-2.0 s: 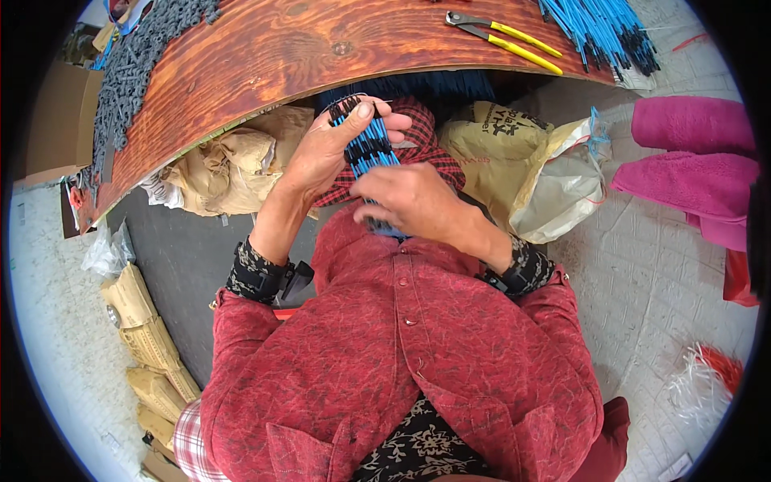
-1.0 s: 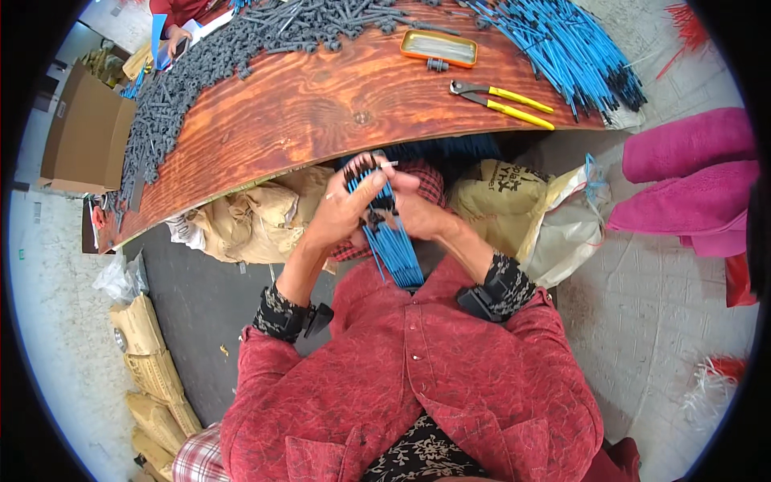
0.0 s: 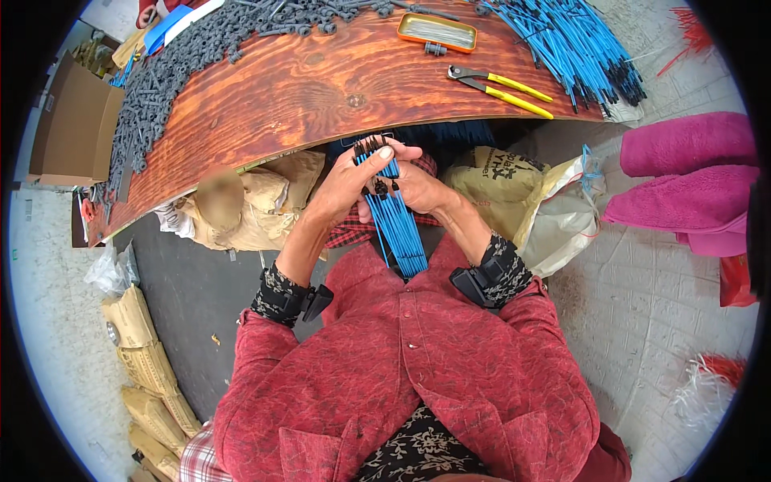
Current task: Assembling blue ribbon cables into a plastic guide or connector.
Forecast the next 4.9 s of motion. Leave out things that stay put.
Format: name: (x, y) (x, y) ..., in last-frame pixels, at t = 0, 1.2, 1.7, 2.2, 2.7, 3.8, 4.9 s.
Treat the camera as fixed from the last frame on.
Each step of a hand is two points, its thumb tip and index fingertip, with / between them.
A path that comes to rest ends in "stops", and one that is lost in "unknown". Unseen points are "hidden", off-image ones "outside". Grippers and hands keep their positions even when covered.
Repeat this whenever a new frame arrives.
bundle of blue ribs with black tips: (390, 210) (390, 213) (392, 210) (397, 198) (403, 203) (403, 200) (421, 196)
left hand: (387, 150)/(400, 149) (388, 155)/(399, 156) (390, 149)/(399, 157) (395, 126)/(407, 130) (405, 140)/(414, 140) (409, 136)/(419, 146) (313, 35)/(317, 26)
right hand: (368, 201)/(358, 194) (366, 182)/(358, 181) (367, 182)/(359, 182) (373, 171)/(368, 166) (386, 186)/(379, 177) (384, 165)/(372, 165) (410, 157)/(393, 172)

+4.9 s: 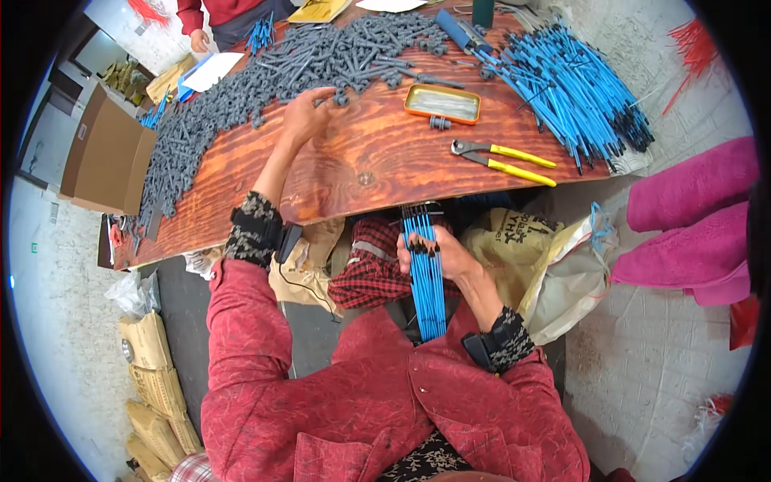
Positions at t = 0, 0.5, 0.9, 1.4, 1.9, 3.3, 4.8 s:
bundle of blue ribs with black tips: (424, 270) (435, 271) (410, 279) (408, 280) (412, 279) (406, 281) (396, 287)
grey plastic connector: hidden (340, 143) (367, 224) (368, 230) (370, 231) (370, 230) (361, 233)
left hand: (330, 106)/(334, 95) (334, 141)/(342, 135) (353, 228)/(368, 201) (353, 220)/(366, 208) (370, 241)/(382, 222) (368, 242)/(369, 212) (366, 247)/(367, 217)
right hand: (414, 234)/(400, 247) (431, 240)/(412, 252) (395, 250)/(382, 260) (394, 251)/(380, 262) (402, 248)/(386, 262) (389, 255)/(378, 261) (375, 257)/(367, 265)

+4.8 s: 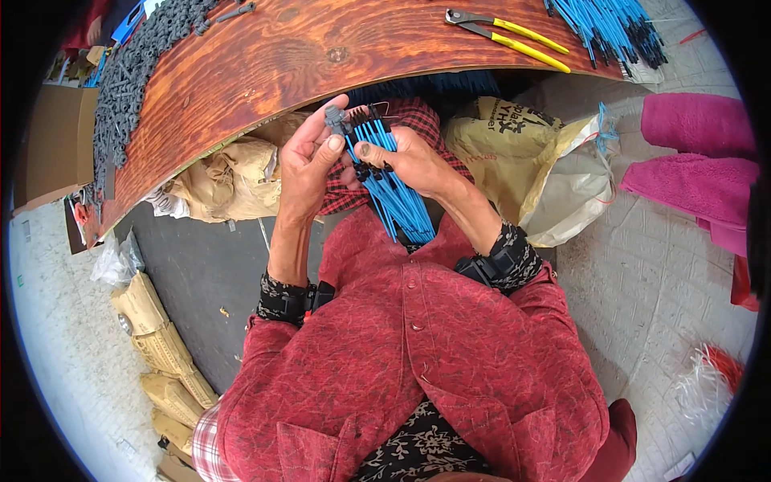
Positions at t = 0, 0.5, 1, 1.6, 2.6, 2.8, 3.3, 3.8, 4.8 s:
bundle of blue ribs with black tips: (387, 181) (384, 183) (385, 186) (384, 185) (387, 181) (387, 181) (387, 183) (389, 182) (338, 158)
grey plastic connector: (336, 119) (332, 122) (332, 132) (335, 122) (347, 117) (346, 118) (345, 117) (345, 118) (296, 84)
left hand: (345, 134)/(342, 100) (337, 139)/(340, 102) (336, 151)/(341, 112) (341, 139)/(337, 102) (345, 139)/(346, 102) (344, 142)/(345, 104) (345, 136)/(346, 104) (344, 135)/(348, 106) (297, 104)/(298, 71)
right hand: (358, 147)/(347, 159) (354, 150)/(344, 162) (353, 154)/(343, 167) (354, 150)/(346, 156) (360, 147)/(355, 156) (358, 151)/(355, 158) (359, 153)/(353, 154) (359, 153)/(354, 157) (308, 132)/(305, 137)

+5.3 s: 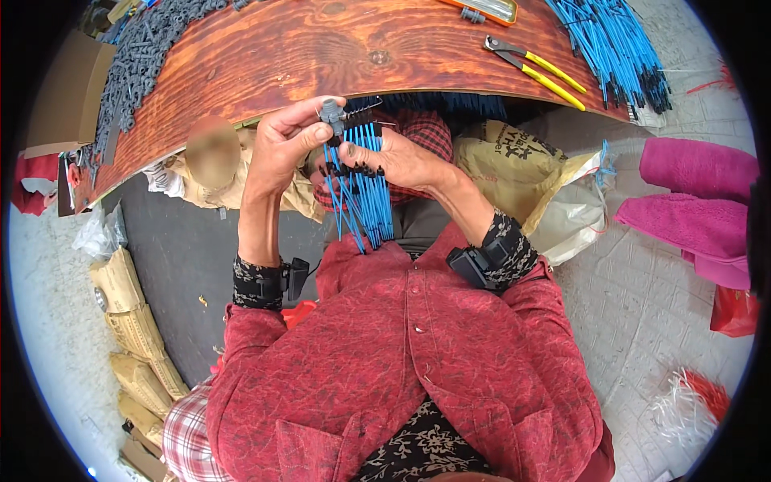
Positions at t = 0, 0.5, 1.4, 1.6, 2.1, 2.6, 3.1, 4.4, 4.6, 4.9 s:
right hand: (340, 149)/(340, 166) (343, 147)/(359, 168) (335, 157)/(340, 151) (335, 159)/(362, 143) (356, 148)/(370, 143) (352, 146)/(366, 143) (352, 140)/(368, 135) (350, 143)/(362, 142) (348, 146)/(361, 146) (346, 150)/(359, 155)

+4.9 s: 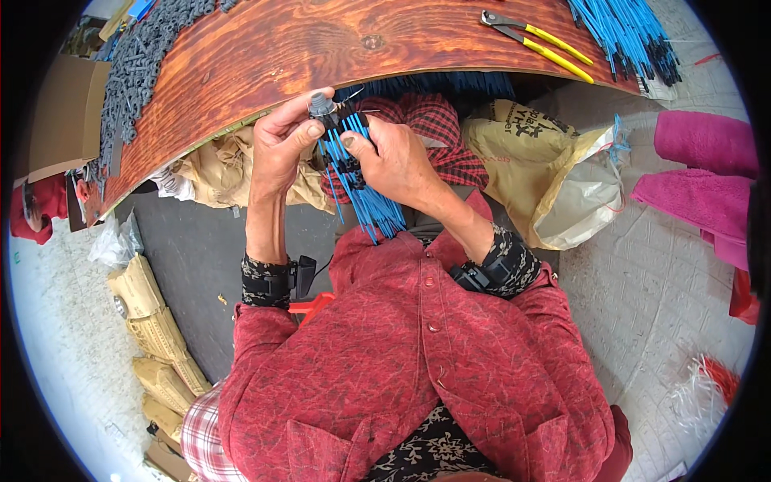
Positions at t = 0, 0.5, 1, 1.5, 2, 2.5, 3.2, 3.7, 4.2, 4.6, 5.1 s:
bundle of blue ribs with black tips: (358, 175) (368, 168) (372, 170) (380, 175) (382, 172) (379, 176) (380, 179) (383, 176) (380, 173) stops
grey plastic connector: (322, 107) (338, 103) (349, 100) (358, 108) (359, 102) (351, 107) (355, 107) (362, 101) (362, 94) stops
left hand: (322, 129)/(322, 91) (336, 125)/(341, 89) (344, 126)/(353, 91) (353, 133)/(359, 104) (356, 128)/(363, 97) (346, 129)/(355, 100) (348, 128)/(358, 98) (355, 131)/(368, 91) (356, 123)/(364, 84) (361, 121)/(367, 75) (345, 111)/(337, 80)
right hand: (345, 138)/(360, 142) (363, 135)/(368, 132) (370, 132)/(381, 131) (379, 138)/(389, 141) (371, 132)/(383, 139) (353, 142)/(365, 142) (353, 146)/(365, 124) (360, 140)/(359, 99) (360, 130)/(368, 73) (363, 128)/(373, 72) unknown

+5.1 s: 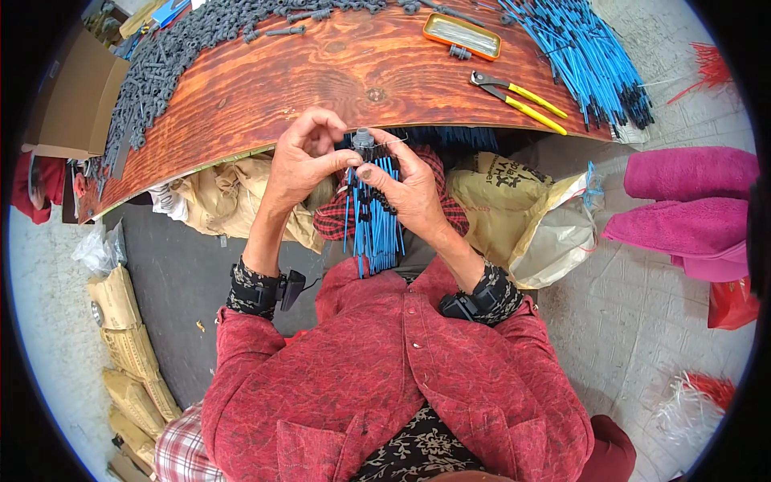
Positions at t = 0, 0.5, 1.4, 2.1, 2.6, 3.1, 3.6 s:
left hand: (349, 156)/(345, 128) (362, 156)/(354, 125) (359, 153)/(366, 123) (363, 151)/(370, 124) (360, 157)/(369, 130) (359, 157)/(366, 130) (357, 171)/(365, 139)

